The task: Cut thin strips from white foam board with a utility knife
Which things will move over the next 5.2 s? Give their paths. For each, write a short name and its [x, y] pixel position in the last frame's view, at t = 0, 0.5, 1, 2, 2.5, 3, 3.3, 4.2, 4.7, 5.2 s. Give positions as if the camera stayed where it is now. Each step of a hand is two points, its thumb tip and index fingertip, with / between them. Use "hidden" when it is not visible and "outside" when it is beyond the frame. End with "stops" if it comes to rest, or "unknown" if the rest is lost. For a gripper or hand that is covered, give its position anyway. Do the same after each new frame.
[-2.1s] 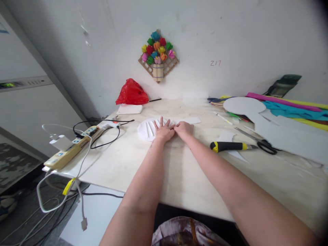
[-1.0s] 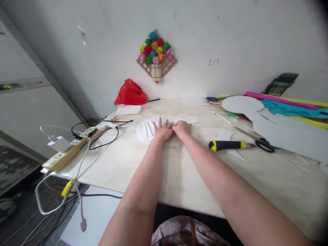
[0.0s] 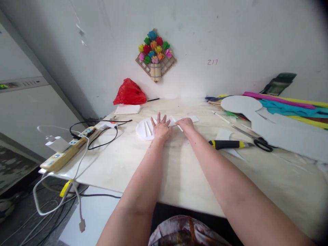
yellow and black utility knife: [228, 144] [228, 144] [228, 144] [228, 144] [228, 144] [228, 144] [228, 144] [228, 144] [217, 140] [211, 136]
thin white foam strip: [175, 124] [173, 120] [173, 121] [174, 118] [172, 117] [190, 123] [196, 121] [193, 124] stops
left hand: [170, 126]/[171, 121] [170, 117]/[171, 120] [174, 117]/[171, 123] [175, 119]/[176, 121] [176, 117]/[175, 120] [193, 123]/[191, 125] [198, 123]/[194, 126] [196, 125]/[192, 127] [195, 124]/[192, 126] [189, 128]/[188, 129]
right hand: [175, 123]/[176, 124] [172, 120]/[173, 122] [173, 122]/[174, 123] [173, 119]/[174, 119] [175, 123]/[171, 119] [189, 116]/[192, 119] [196, 117]/[198, 120] [235, 144]/[223, 139] [222, 140]/[215, 136] [216, 138]/[210, 134]

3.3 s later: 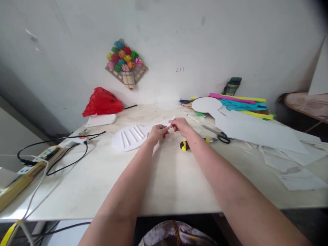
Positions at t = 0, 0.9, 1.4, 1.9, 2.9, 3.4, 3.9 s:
yellow and black utility knife: [197, 143] [197, 143] [189, 140] [183, 138] [179, 126] [180, 127] [181, 129]
thin white foam strip: [169, 126] [167, 128] [166, 127] [166, 128] [164, 133] stops
left hand: [171, 127]/[168, 131] [170, 129]/[167, 132] [169, 128]/[166, 131] [165, 133]/[164, 134] [162, 135]/[161, 134] stops
right hand: [169, 122]/[171, 124] [203, 142]/[195, 139] [192, 140]/[187, 137] [188, 139]/[184, 135] [169, 121]/[171, 120] unknown

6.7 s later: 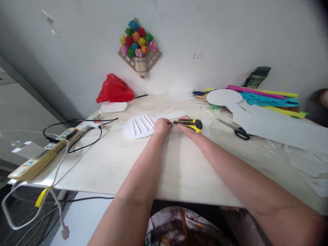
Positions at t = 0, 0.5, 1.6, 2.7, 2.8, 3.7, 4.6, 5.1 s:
yellow and black utility knife: [189, 124] [188, 124] [188, 125] [188, 125] [189, 125] [199, 120] [176, 135] [176, 136]
thin white foam strip: [172, 124] [172, 123] [172, 124] [172, 125] [172, 125] [169, 116] [165, 114] [166, 114]
left hand: [171, 125]/[171, 124] [171, 125]/[171, 124] [172, 125]/[171, 125] [172, 126]/[171, 125] [172, 125]/[171, 125] [169, 117]/[168, 113] [166, 112]/[166, 115] [169, 113]/[168, 117]
right hand: [178, 123]/[178, 121] [178, 124]/[178, 121] [179, 125]/[178, 122] [179, 126]/[178, 123] [179, 126]/[179, 123] [197, 116]/[195, 112] [178, 126]/[173, 125] [194, 122]/[192, 122]

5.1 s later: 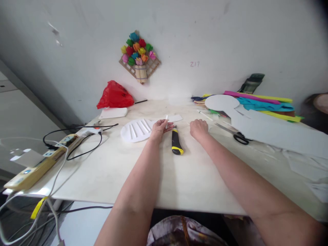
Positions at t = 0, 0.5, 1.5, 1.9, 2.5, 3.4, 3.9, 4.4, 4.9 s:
thin white foam strip: [166, 120] [170, 120] [170, 121] [169, 121] [169, 120] [169, 120] [171, 120] [171, 121] [174, 123]
left hand: [169, 119]/[168, 122] [170, 119]/[169, 122] [172, 119]/[169, 123] [171, 120]/[170, 123] [169, 120]/[170, 121] [170, 120]/[168, 119] [172, 118]/[168, 121] [172, 118]/[170, 121] [174, 128]/[178, 125]
right hand: [194, 127]/[192, 127] [170, 123]/[170, 123] [170, 125]/[170, 124] unknown

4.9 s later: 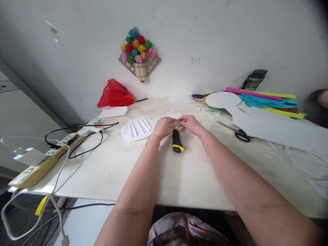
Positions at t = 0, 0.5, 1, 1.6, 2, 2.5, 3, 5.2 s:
yellow and black utility knife: [177, 139] [177, 139] [177, 139] [177, 140] [168, 137] [170, 136] [171, 135] [194, 121]
thin white foam strip: [175, 121] [170, 121] [167, 121] [169, 123] [167, 123] [166, 119] [166, 120] [174, 127]
left hand: [174, 126]/[178, 123] [169, 123]/[170, 122] [166, 123]/[167, 122] [171, 123]/[169, 124] [169, 123]/[166, 123] [169, 119]/[167, 121] [167, 120]/[168, 121] [173, 127]/[173, 128]
right hand: [174, 123]/[177, 122] [181, 126]/[175, 124] [180, 131]/[172, 132] [178, 134]/[171, 129] [175, 133]/[171, 127] [176, 127]/[173, 127] [178, 129]/[175, 127] [182, 119]/[182, 119]

